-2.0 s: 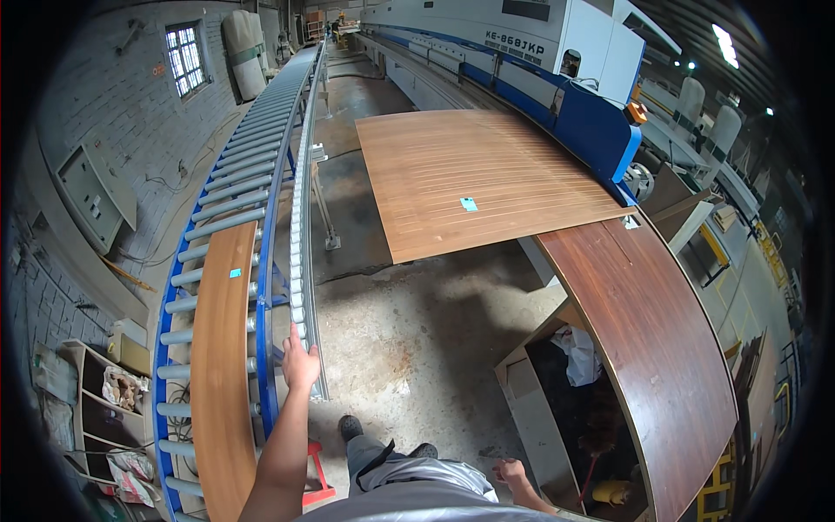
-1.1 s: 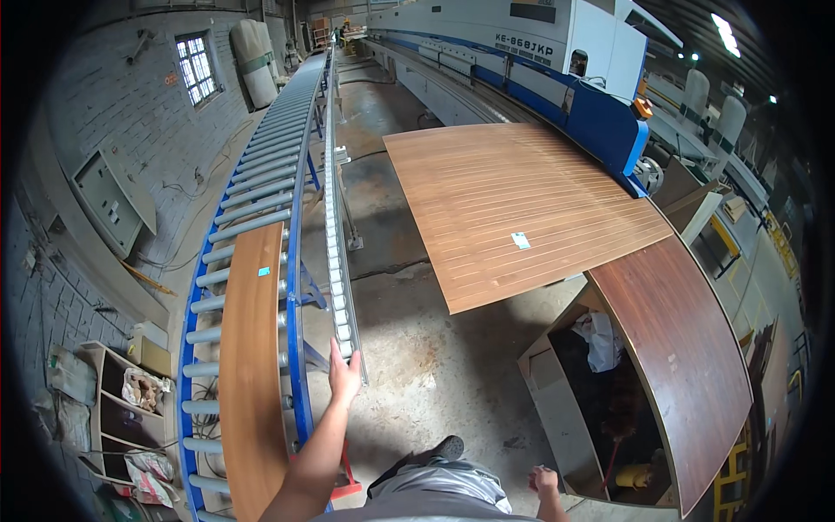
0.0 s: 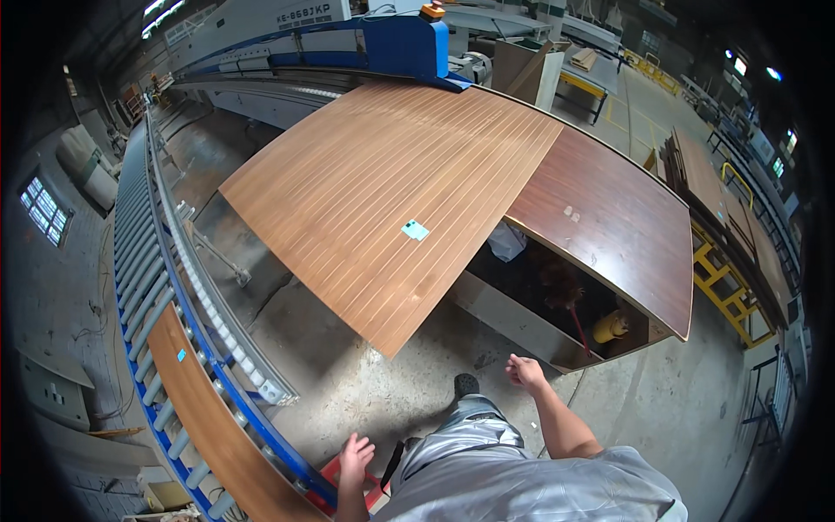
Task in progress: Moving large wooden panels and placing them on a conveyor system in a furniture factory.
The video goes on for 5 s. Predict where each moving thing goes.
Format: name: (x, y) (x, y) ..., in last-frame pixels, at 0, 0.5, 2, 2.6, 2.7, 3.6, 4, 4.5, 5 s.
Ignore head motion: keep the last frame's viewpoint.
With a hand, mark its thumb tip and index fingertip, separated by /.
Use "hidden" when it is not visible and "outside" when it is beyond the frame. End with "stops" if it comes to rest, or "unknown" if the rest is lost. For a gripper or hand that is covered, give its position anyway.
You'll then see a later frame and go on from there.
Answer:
large grooved wooden panel: (398, 176) (423, 188) (435, 236) (439, 237) (438, 236) (433, 268) (442, 264) (459, 255) (458, 253)
left hand: (351, 437)/(356, 436) (345, 363)/(362, 356) (323, 404)/(323, 407) (334, 435)/(349, 425) (334, 437)/(351, 429) (338, 438)/(346, 439) (366, 444)/(382, 448) (400, 451)/(415, 463) (338, 390)/(359, 401)
right hand: (514, 355)/(510, 366) (521, 263)/(511, 272) (533, 342)/(519, 339) (546, 339)/(525, 335) (546, 339)/(525, 336) (549, 346)/(532, 342) (553, 347)/(539, 345) (467, 435)/(451, 435) (479, 441)/(464, 439)

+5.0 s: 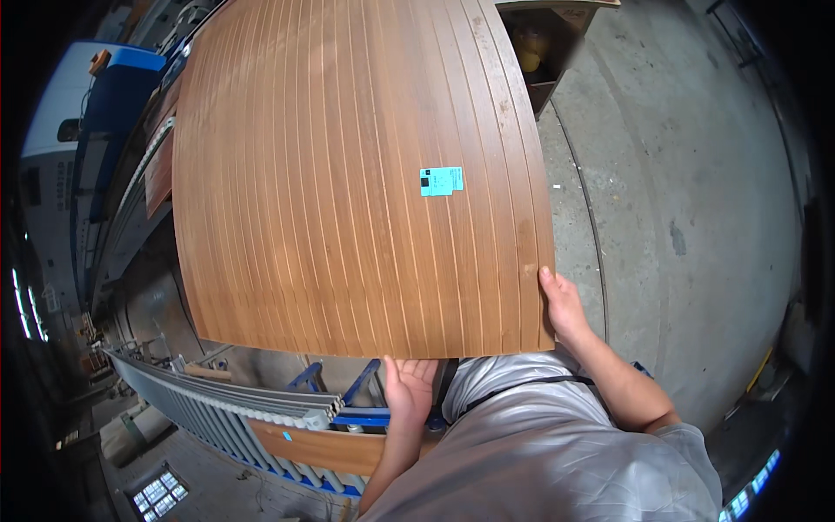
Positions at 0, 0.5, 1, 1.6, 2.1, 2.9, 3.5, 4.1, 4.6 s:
large grooved wooden panel: (333, 130) (333, 142) (330, 146) (336, 141) (333, 139) (330, 138) (312, 149) (287, 157) (277, 179)
left hand: (384, 356)/(411, 340) (330, 349)/(359, 336) (328, 344)/(359, 336) (328, 342)/(357, 333) (310, 344)/(333, 330) (308, 356)/(317, 336) (324, 341)/(340, 325) (321, 329)/(330, 314) (382, 356)/(386, 339)
right hand: (543, 270)/(527, 278) (560, 285)/(545, 281) (557, 309)/(529, 299) (558, 306)/(533, 297) (561, 310)/(534, 300) (557, 316)/(553, 296) (552, 296)/(542, 291) (537, 301)/(528, 289) (503, 319)/(487, 312)

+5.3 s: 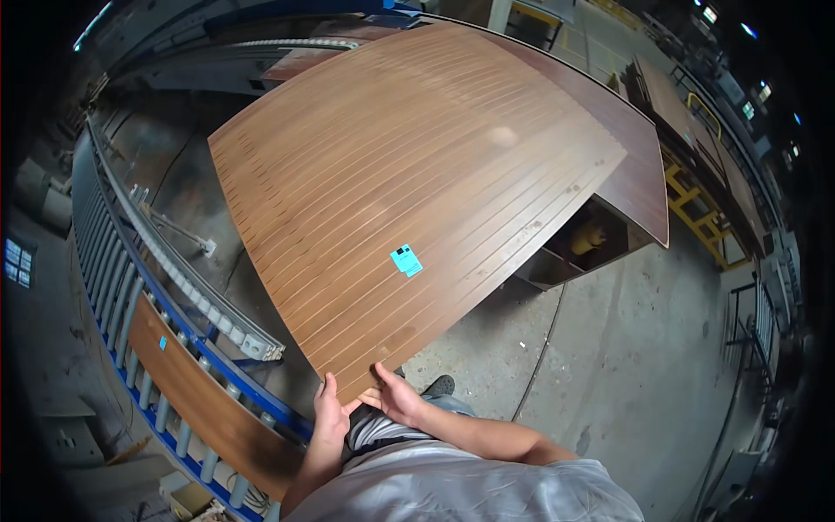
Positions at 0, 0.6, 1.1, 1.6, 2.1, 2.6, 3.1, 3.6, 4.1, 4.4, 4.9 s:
large grooved wooden panel: (417, 163) (456, 153) (455, 148) (437, 138) (441, 137) (428, 139) (429, 157) (427, 169) (426, 168) (442, 176) (452, 195)
left hand: (332, 372)/(342, 366) (319, 362)/(327, 364) (309, 368)/(322, 374) (313, 377)/(326, 381) (301, 391)/(317, 403) (286, 377)/(299, 397) (279, 369)/(296, 385) (270, 352)/(288, 369) (287, 368)/(301, 387) (321, 384)/(341, 400) (367, 401)/(380, 403)
right hand: (385, 361)/(366, 364) (532, 304)/(516, 304) (575, 222)/(571, 221) (599, 155)/(608, 152) (604, 140)/(614, 139) (619, 162)/(629, 163) (643, 190)/(652, 194) (649, 201)/(657, 209) (640, 208)/(647, 203) (627, 223)/(640, 219) (555, 287)/(571, 278)

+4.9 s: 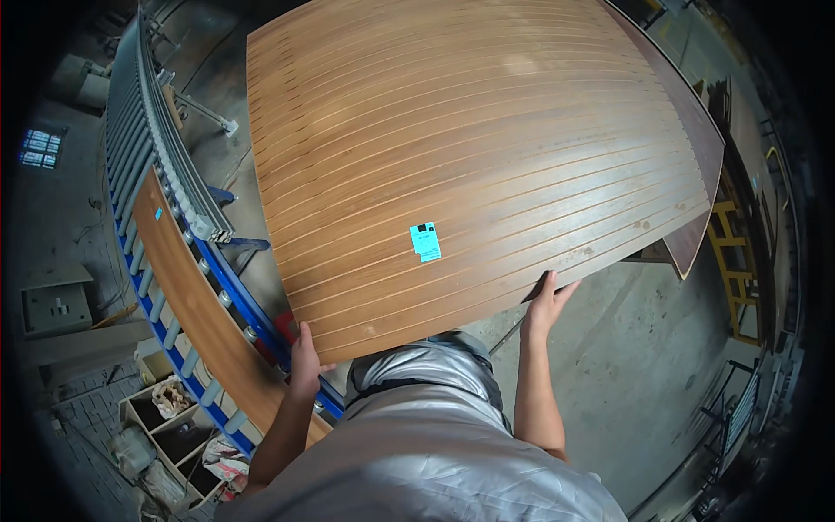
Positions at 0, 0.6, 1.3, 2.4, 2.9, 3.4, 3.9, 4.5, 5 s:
large grooved wooden panel: (463, 117) (454, 127) (441, 139) (439, 141) (444, 142) (419, 123) (379, 106) (361, 57) (339, 23)
left hand: (302, 322)/(321, 327) (319, 333)/(327, 333) (343, 358)/(352, 360) (346, 357)/(358, 364) (341, 354)/(355, 360) (317, 335)/(334, 334) (255, 304)/(273, 309) (172, 258)/(184, 263) (148, 184)/(152, 196)
right hand: (555, 272)/(580, 269) (505, 300)/(513, 287) (520, 294)/(523, 279) (528, 287)/(518, 276) (529, 287)/(513, 276) (513, 292)/(500, 278) (454, 278)/(440, 264) (336, 263)/(335, 241) (262, 200)/(256, 196)

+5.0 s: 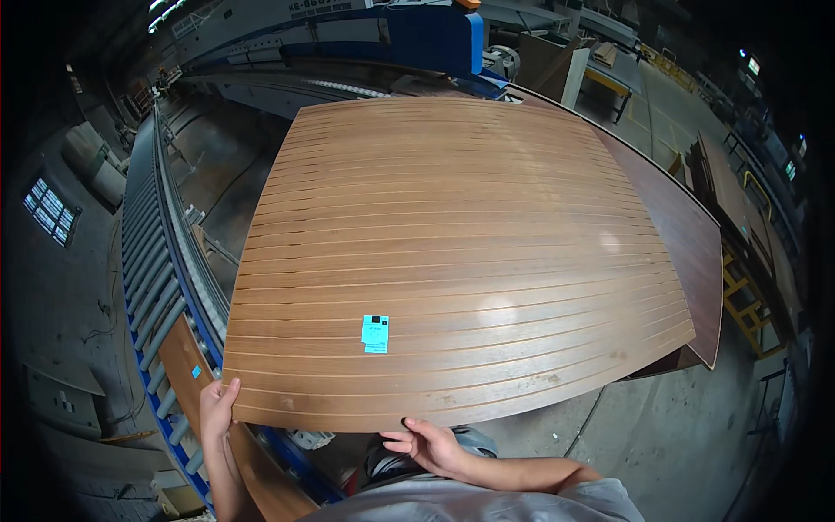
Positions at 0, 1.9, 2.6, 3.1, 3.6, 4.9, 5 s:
large grooved wooden panel: (450, 235) (420, 196) (417, 190) (387, 176) (362, 164) (301, 138) (302, 134)
left hand: (235, 379)/(239, 392) (286, 327)/(303, 321) (252, 291)/(264, 291) (234, 236)/(243, 235) (290, 263)/(298, 257) (250, 217)/(256, 217) (246, 214)/(252, 215)
right hand: (408, 420)/(391, 412) (508, 328)/(516, 319) (619, 342)/(608, 371) (556, 350)/(545, 360) (500, 339)/(492, 343) (367, 187)/(362, 197) (362, 188)/(357, 198)

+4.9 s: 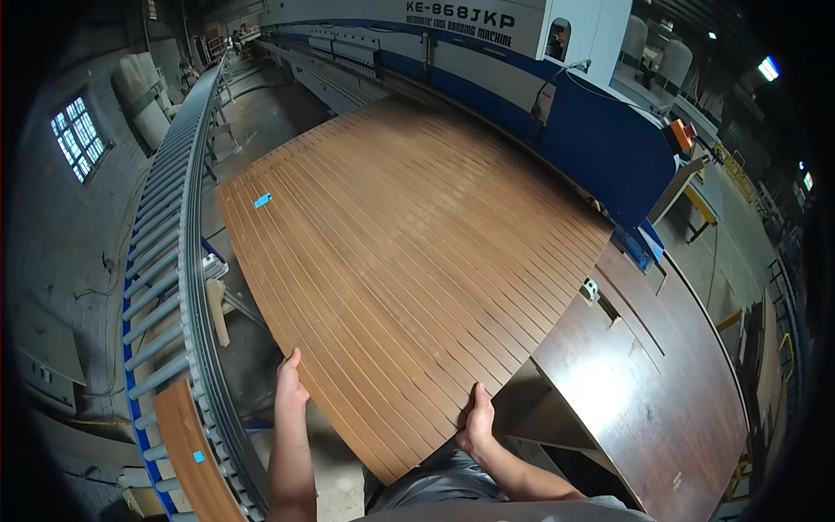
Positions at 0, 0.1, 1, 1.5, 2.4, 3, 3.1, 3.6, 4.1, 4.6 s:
large grooved wooden panel: (398, 248) (399, 236) (320, 142) (298, 111) (275, 83) (265, 72) (265, 71) (262, 64) (259, 61) (257, 58)
left hand: (298, 344)/(306, 339) (291, 335)/(299, 332) (247, 208)/(254, 212) (234, 167)/(235, 169) (229, 121)/(229, 123) (235, 100)/(234, 103) (235, 98)/(235, 101) (233, 88)/(233, 90) (231, 81)/(231, 82) (233, 75)/(233, 77)
right hand: (482, 381)/(468, 383) (473, 375)/(459, 375) (350, 208)/(347, 216) (302, 162)/(301, 172) (286, 105)/(285, 113) (280, 85)/(279, 92) (278, 83)/(277, 90) (270, 74)/(270, 79) (264, 70)/(263, 75) (262, 65)/(261, 70)

